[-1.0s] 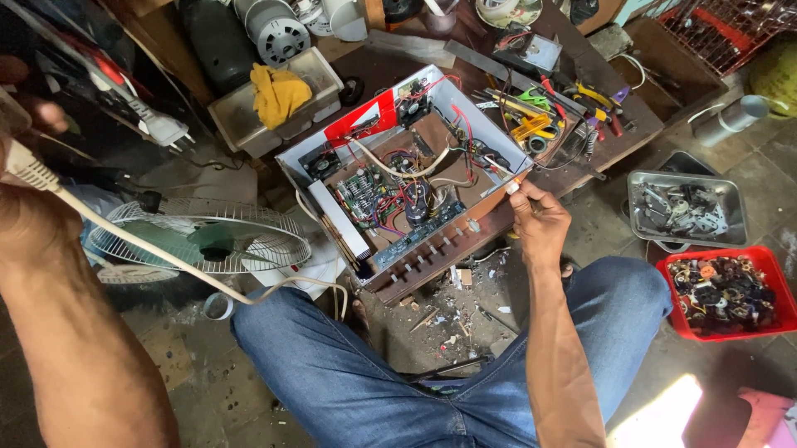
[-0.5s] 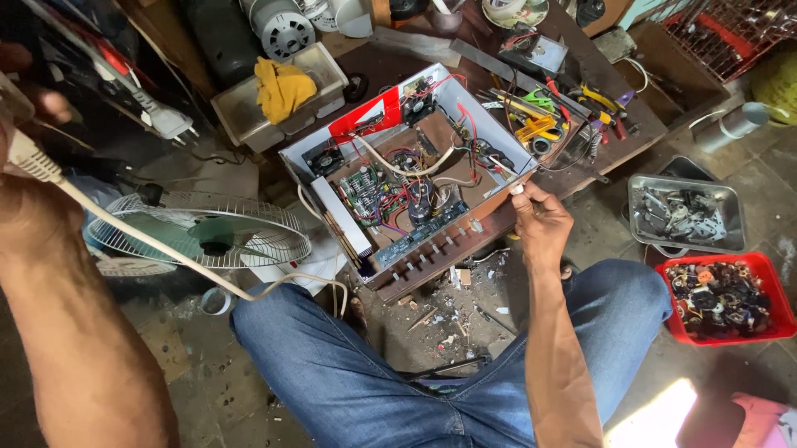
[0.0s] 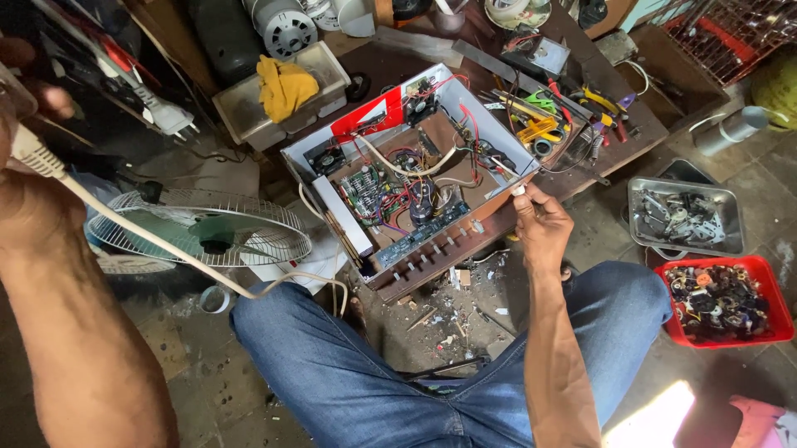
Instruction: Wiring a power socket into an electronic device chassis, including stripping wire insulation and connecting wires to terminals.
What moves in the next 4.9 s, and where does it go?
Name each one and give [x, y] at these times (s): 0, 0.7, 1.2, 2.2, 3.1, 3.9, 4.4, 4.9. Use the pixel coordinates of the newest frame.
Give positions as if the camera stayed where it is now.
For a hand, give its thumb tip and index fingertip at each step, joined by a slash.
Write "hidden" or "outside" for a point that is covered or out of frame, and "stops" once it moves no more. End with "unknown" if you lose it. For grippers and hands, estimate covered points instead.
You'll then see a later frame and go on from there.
white power plug with cord: [34, 152] [34, 151] [31, 150] [33, 152] [33, 153] [46, 140] [15, 108] [120, 176]
beige extension socket: [12, 96] [12, 94] [10, 92] [7, 94] [8, 94] [11, 72] outside [8, 85]
left hand: outside/[6, 57] outside/[11, 58] outside/[3, 55] [6, 104]/[1, 52] [3, 107]/[3, 60] [12, 105]/[23, 57] [1, 110]/[32, 54] outside
right hand: [519, 196]/[525, 188] [519, 197]/[525, 187] [518, 197]/[524, 187] [518, 198]/[524, 187] [530, 207]/[533, 196] [300, 246]/[311, 228] [31, 164]/[38, 112] [147, 231]/[181, 197]

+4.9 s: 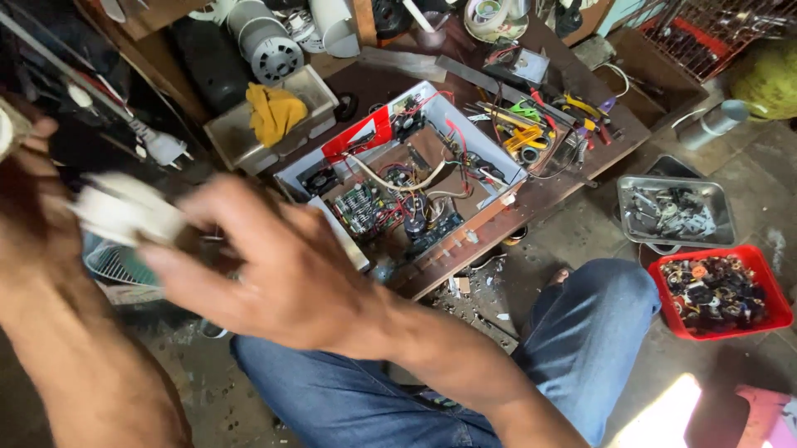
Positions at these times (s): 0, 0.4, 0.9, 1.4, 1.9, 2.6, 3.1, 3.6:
white power plug with cord: [128, 212] [452, 323] [521, 256] [539, 188] [520, 195] [520, 183] hidden hidden
beige extension socket: [9, 127] [37, 64] hidden hidden hidden hidden hidden hidden
left hand: outside [122, 210]/[155, 170] [454, 363]/[449, 365] [371, 173]/[373, 186] [356, 160]/[358, 173] [383, 139]/[382, 127] [378, 144]/[382, 134] [379, 141]/[380, 135]
right hand: [157, 264]/[188, 228] [454, 342]/[451, 324] [515, 264]/[508, 264] [529, 196]/[546, 201] [520, 214]/[532, 203] [537, 134]/[539, 121] [493, 168]/[496, 161] [512, 165]/[501, 175]

